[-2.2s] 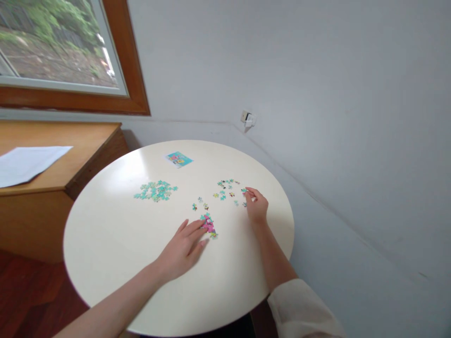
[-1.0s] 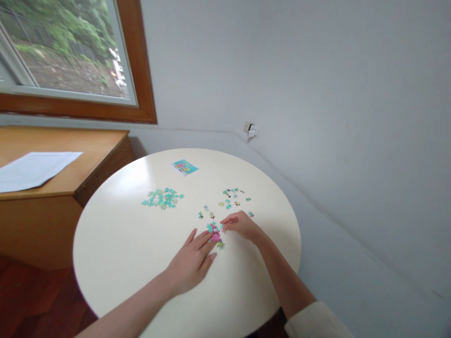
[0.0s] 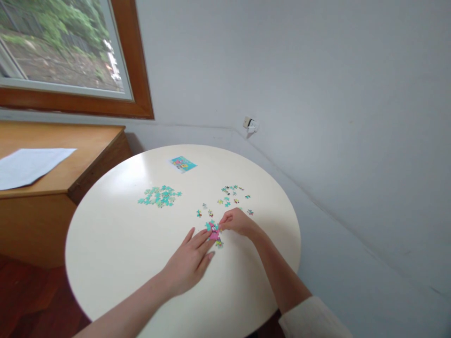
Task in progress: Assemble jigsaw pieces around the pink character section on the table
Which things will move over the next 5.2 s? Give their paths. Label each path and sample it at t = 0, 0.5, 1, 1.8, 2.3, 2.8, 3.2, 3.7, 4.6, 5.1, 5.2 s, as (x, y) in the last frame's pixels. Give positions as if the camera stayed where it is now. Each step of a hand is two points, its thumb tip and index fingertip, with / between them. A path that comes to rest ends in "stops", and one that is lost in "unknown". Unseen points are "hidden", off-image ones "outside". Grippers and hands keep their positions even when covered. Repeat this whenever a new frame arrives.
left hand: (212, 253)/(220, 239) (212, 254)/(219, 239) (212, 254)/(219, 239) (209, 250)/(217, 236) (205, 244)/(212, 226) (205, 246)/(210, 224) (210, 254)/(218, 236) stops
right hand: (219, 228)/(220, 227) (220, 228)/(221, 228) (220, 228)/(222, 227) (253, 205)/(257, 210) (262, 205)/(266, 212) (256, 213)/(252, 206) (252, 214)/(246, 210) (250, 213)/(248, 211) stops

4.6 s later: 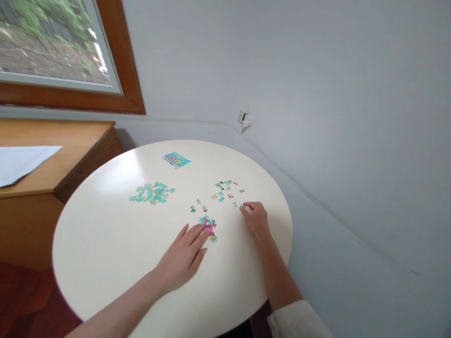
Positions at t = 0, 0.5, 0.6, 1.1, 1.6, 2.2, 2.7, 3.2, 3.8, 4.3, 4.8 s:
small blue and pink jigsaw piece: (245, 207) (245, 207) (245, 207) (244, 206) (243, 205) (242, 205) (240, 208) (234, 207) (233, 208) (232, 208) (230, 210)
assembled pink character puzzle section: (209, 228) (209, 228) (209, 228) (209, 228) (209, 228) (209, 228) (209, 228) (210, 227) (217, 218) stops
left hand: (202, 248)/(212, 232) (202, 248)/(212, 232) (203, 248)/(212, 232) (202, 248)/(212, 233) (202, 248)/(212, 233) (202, 248)/(211, 233) (203, 248)/(212, 232) (204, 248)/(214, 232) (217, 237)/(221, 223) (212, 238)/(222, 223) (212, 239)/(221, 224)
right hand: (242, 207)/(242, 205) (242, 207)/(243, 205) (242, 207)/(243, 205) (242, 208)/(242, 204) (242, 208)/(240, 203) (244, 204)/(242, 204) (243, 205)/(241, 206) (237, 206)/(237, 208) (237, 207)/(234, 207) (236, 208)/(232, 205) (233, 209)/(228, 207)

